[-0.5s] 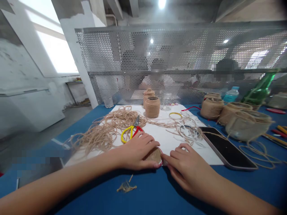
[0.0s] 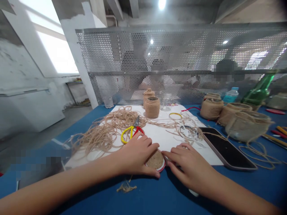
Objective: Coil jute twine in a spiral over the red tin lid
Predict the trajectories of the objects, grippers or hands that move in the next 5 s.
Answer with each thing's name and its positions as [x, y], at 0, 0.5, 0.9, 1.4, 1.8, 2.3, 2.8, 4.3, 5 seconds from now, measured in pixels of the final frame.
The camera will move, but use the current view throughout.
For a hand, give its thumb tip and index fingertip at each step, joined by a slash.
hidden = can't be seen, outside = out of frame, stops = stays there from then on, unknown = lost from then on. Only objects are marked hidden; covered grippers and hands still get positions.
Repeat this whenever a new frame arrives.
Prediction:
left hand: [161, 179]/[157, 151] [162, 173]/[152, 151] [163, 172]/[152, 150] [157, 162]/[163, 157] [158, 164]/[163, 158] [156, 158]/[160, 153] [158, 162]/[165, 151] [160, 166]/[163, 142] [157, 165]/[162, 146]
right hand: [169, 161]/[169, 165] [171, 161]/[174, 169] [169, 163]/[167, 168] [171, 164]/[164, 163] [171, 161]/[167, 165] [170, 167]/[166, 169] [171, 169]/[163, 167] [175, 168]/[163, 168] [173, 159]/[169, 157]

